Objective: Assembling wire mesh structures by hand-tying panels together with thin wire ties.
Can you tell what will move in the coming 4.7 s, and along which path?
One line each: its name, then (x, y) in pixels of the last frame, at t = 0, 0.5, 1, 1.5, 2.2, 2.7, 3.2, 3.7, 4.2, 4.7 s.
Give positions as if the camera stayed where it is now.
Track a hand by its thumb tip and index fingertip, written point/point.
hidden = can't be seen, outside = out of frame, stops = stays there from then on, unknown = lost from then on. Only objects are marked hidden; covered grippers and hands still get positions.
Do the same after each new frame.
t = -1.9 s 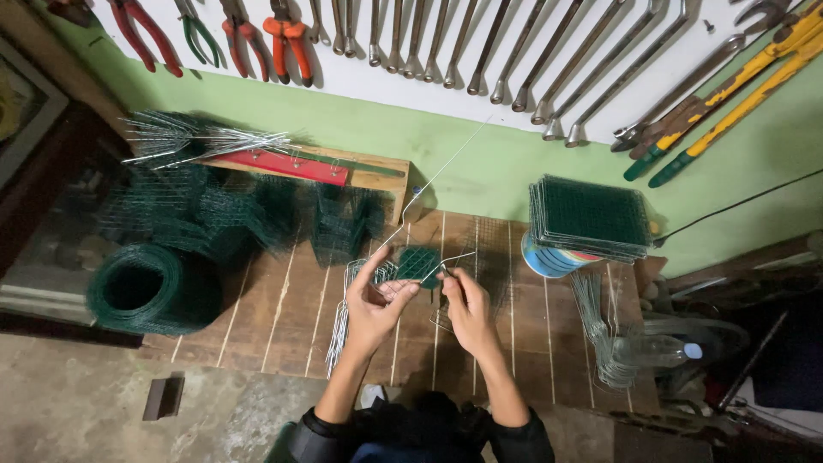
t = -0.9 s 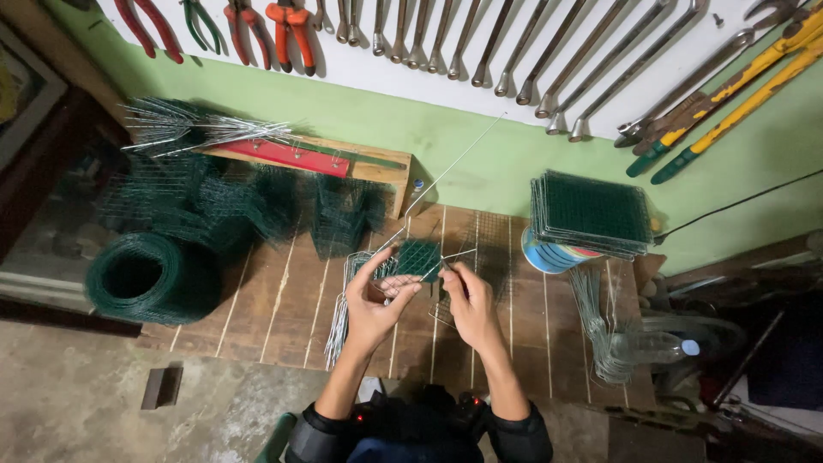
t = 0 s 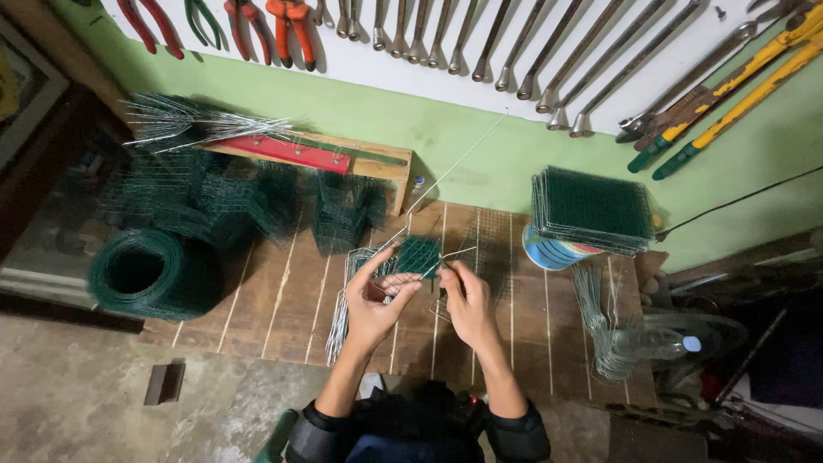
bent wire frame with small mesh panel: (413, 246) (413, 249) (417, 258) (421, 269) (415, 253) stops
small red-handled pliers: (446, 287) (446, 286) (452, 284) (463, 271) (448, 288) (445, 293) (446, 293) (447, 296) (447, 297) (453, 287)
left hand: (414, 286)/(391, 248) (413, 290)/(388, 243) (410, 298)/(397, 246) (405, 301)/(411, 259) (414, 288)/(397, 249) (415, 287)/(402, 256) (415, 289)/(400, 254) (415, 290)/(401, 257) (414, 295)/(393, 250) (414, 297)/(389, 249)
right hand: (444, 271)/(440, 277) (444, 273)/(446, 277) (446, 280)/(448, 272) (441, 290)/(451, 268) (452, 279)/(443, 288) (454, 273)/(441, 290) (452, 273)/(444, 292) (455, 273)/(445, 296) (450, 279)/(444, 299) (452, 283)/(447, 285)

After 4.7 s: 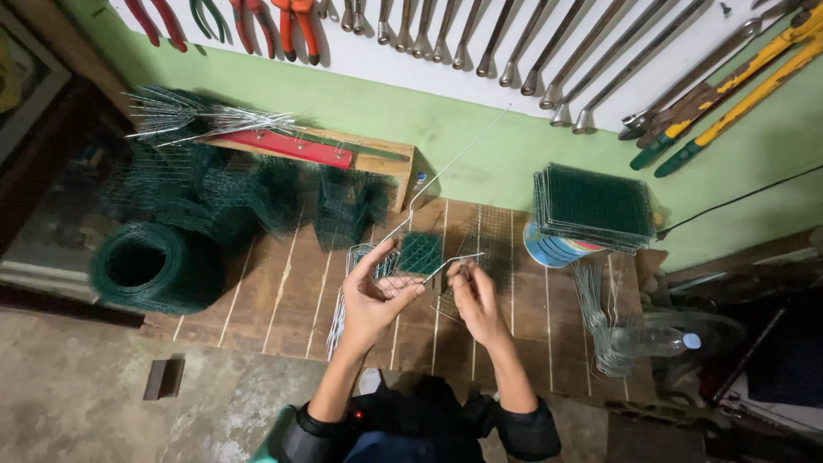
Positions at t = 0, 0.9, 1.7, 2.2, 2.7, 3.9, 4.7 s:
bent wire frame with small mesh panel: (415, 247) (439, 248) (471, 248) (482, 256) (485, 259) (473, 252) (469, 248)
small red-handled pliers: (457, 280) (500, 270) (508, 263) (520, 271) (522, 274) stops
left hand: (417, 289)/(393, 241) (440, 284)/(424, 246) (470, 277)/(457, 255) (482, 286)/(468, 265) (485, 290)/(469, 266) (482, 291)/(458, 255) (479, 291)/(452, 252)
right hand: (455, 276)/(450, 278) (474, 264)/(469, 258) (506, 263)/(498, 256) (516, 269)/(510, 263) (518, 273)/(511, 266) (507, 271)/(499, 275) (524, 287)/(506, 265)

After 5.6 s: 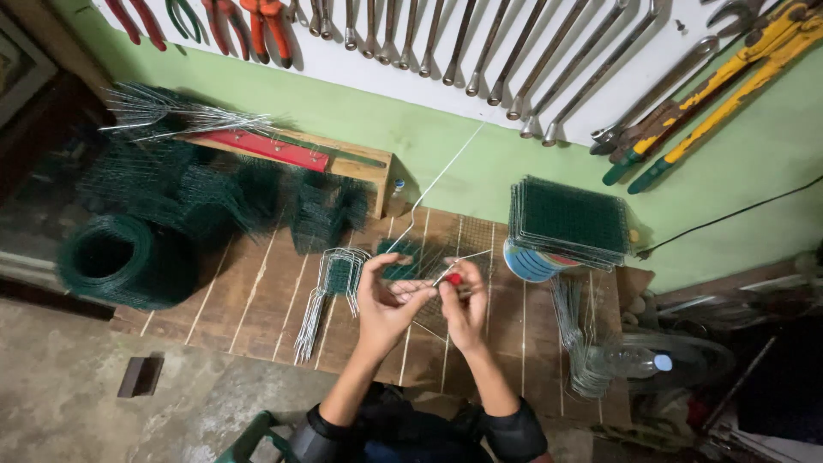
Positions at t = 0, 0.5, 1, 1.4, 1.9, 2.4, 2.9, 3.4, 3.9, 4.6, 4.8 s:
bent wire frame with small mesh panel: (417, 253) (402, 257) (394, 238) (400, 245) (405, 247) (396, 253) (392, 251) (379, 243) stops
small red-handled pliers: (455, 279) (445, 257) (452, 249) (459, 251) (458, 251) (453, 254) (453, 252) (430, 292) (417, 290) (432, 291) (428, 286)
left hand: (428, 292)/(397, 255) (383, 255)/(377, 234) (383, 258)/(377, 250) (397, 268)/(385, 240) (399, 270)/(393, 249) (393, 279)/(392, 254) (388, 277)/(390, 249) (374, 268)/(371, 241) stops
right hand: (443, 283)/(447, 263) (430, 256)/(433, 268) (429, 246)/(437, 231) (440, 243)/(444, 231) (442, 240)/(439, 238) (433, 242)/(429, 237) (433, 244)/(428, 234) (405, 276)/(410, 267) (396, 281)/(398, 271) (406, 274)/(419, 267) (399, 280)/(397, 278)

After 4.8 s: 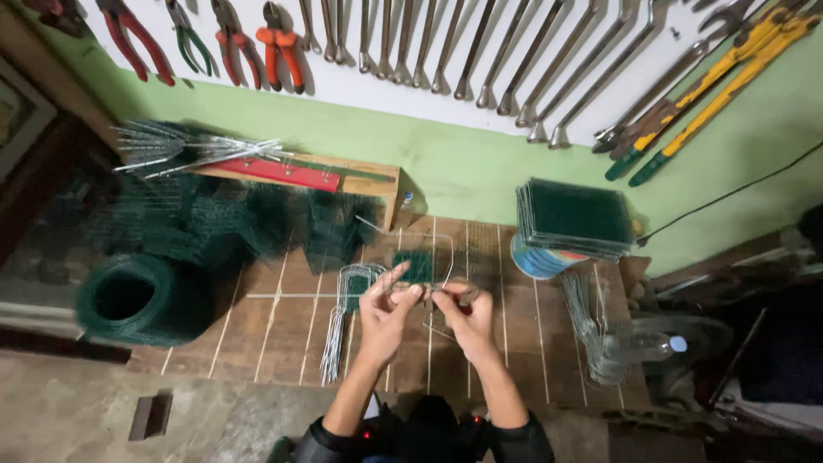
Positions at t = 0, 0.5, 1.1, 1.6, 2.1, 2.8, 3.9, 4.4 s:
small red-handled pliers: (465, 298) (468, 294) (443, 311) (459, 296) (442, 307) (437, 302) (441, 296) (449, 291)
right hand: (437, 295)/(434, 294) (440, 289)/(436, 287) (449, 292)/(438, 288) (440, 286)/(435, 283) (437, 294)/(429, 297) (429, 291)/(422, 285) (431, 289)/(432, 281) (429, 295)/(439, 278)

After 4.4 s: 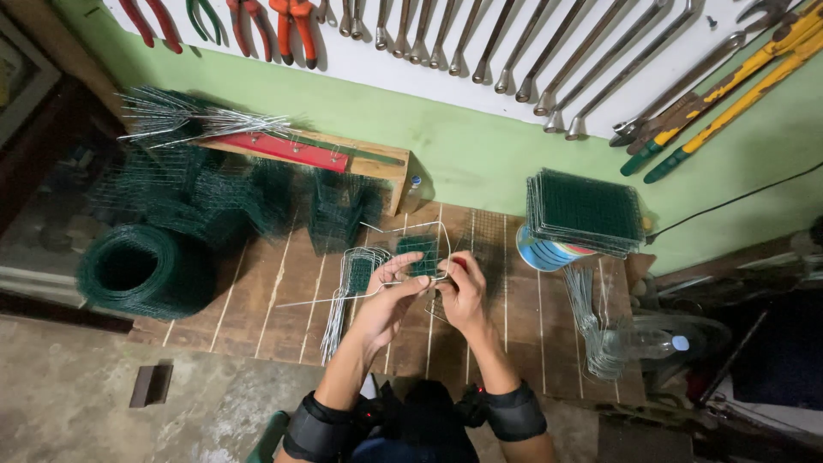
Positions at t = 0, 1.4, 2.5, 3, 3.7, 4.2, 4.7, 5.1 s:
bent wire frame with small mesh panel: (413, 253) (422, 260) (410, 249) (408, 252) (408, 248) (414, 250) (424, 252) (420, 233)
small red-handled pliers: (451, 277) (464, 266) (446, 303) (439, 305) (442, 294) (467, 268) (486, 268) (464, 273)
left hand: (422, 280)/(419, 254) (429, 284)/(431, 261) (428, 277)/(423, 256) (428, 276)/(424, 262) (426, 277)/(421, 257) (428, 280)/(422, 257) (421, 269)/(403, 238) (421, 265)/(418, 241)
right hand: (431, 279)/(442, 263) (436, 282)/(451, 265) (448, 281)/(435, 282) (444, 282)/(432, 282) (441, 283)/(434, 274) (458, 267)/(450, 258) (462, 257)/(461, 251) (449, 271)/(438, 263)

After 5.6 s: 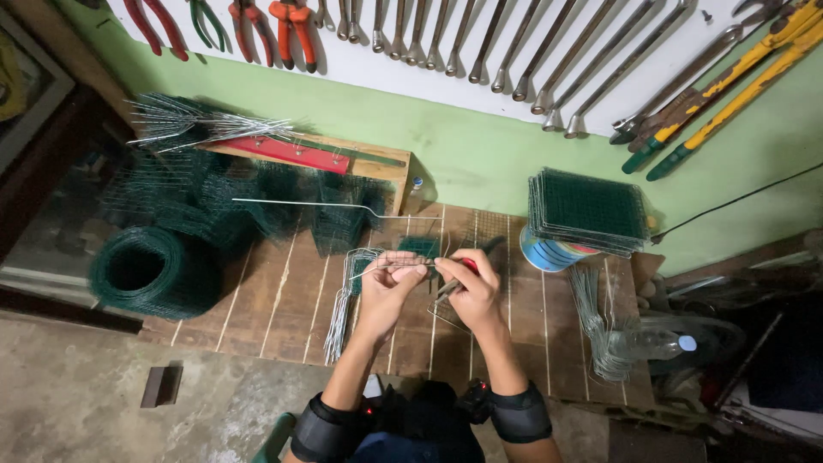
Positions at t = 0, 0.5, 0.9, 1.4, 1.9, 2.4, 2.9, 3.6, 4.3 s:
small red-handled pliers: (463, 271) (461, 275) (463, 280) (464, 278) (436, 303) (432, 301) (435, 288) (432, 295) (431, 301)
left hand: (421, 270)/(416, 257) (418, 271)/(409, 257) (422, 274)/(409, 258) (424, 279)/(413, 264) (413, 271)/(393, 264) (413, 271)/(397, 266) (415, 271)/(397, 270) (418, 273)/(404, 267) (421, 275)/(403, 273)
right hand: (440, 268)/(440, 259) (432, 273)/(439, 264) (434, 274)/(449, 255) (437, 274)/(439, 274) (440, 283)/(432, 268) (433, 280)/(420, 285) (431, 278)/(428, 282) (434, 277)/(422, 275) (438, 276)/(421, 283)

